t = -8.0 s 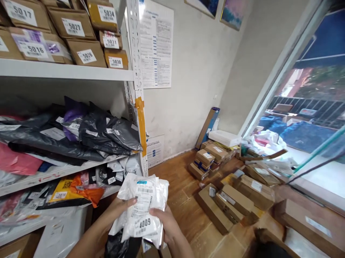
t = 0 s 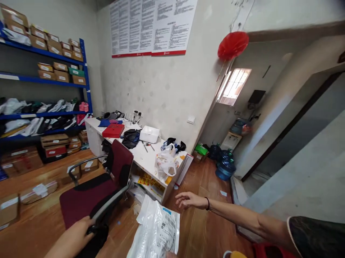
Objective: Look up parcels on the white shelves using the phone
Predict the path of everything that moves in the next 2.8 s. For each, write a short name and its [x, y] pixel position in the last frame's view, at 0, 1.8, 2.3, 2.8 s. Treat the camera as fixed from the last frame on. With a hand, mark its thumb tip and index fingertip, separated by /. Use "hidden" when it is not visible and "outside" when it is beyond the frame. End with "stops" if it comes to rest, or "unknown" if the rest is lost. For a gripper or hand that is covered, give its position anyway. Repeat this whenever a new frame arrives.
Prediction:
white parcel labeled 4009: [157, 229] hidden [163, 160] [156, 156]
right hand: [183, 204]/[176, 199] [179, 142]/[177, 141] [176, 138]/[173, 139] [176, 139]/[172, 140]

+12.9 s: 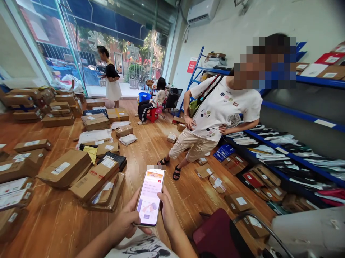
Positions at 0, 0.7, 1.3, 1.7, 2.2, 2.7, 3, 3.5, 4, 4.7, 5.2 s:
smartphone: [150, 197] [153, 196] [154, 196] [152, 195] [152, 195] [154, 196] [154, 196] [155, 193] [162, 198] [159, 193] [158, 193]
left hand: [140, 224]/[140, 186] [145, 217]/[144, 182] [145, 219]/[147, 186] [144, 215]/[148, 183] [150, 197]/[149, 182] [145, 219]/[145, 186] [145, 215]/[149, 185] [151, 202]/[151, 184] [159, 204]/[157, 187] [152, 204]/[153, 181] [152, 214]/[152, 181]
right hand: [158, 193]/[154, 185] [156, 194]/[154, 185] [161, 185]/[158, 182] [154, 203]/[154, 187] [153, 201]/[155, 187] [166, 181]/[158, 185] [171, 187]/[164, 180] [167, 179]/[164, 178] [174, 177]/[172, 172] [168, 183]/[163, 177] [165, 197]/[161, 182]

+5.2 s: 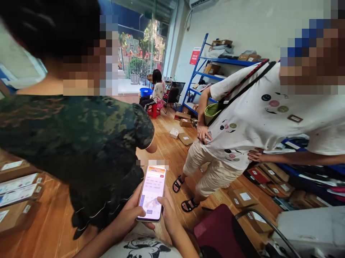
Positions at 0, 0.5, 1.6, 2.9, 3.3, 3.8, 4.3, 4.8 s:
left hand: [144, 216]/[147, 180] [143, 205]/[146, 178] [141, 210]/[144, 181] [142, 210]/[145, 185] [143, 206]/[148, 182] [140, 205]/[146, 175] stops
right hand: [158, 198]/[156, 182] [150, 201]/[153, 183] [166, 180]/[156, 181] [161, 170]/[160, 168] [160, 168]/[161, 166] [154, 191]/[153, 178] [146, 204]/[152, 181] [148, 195]/[152, 181]

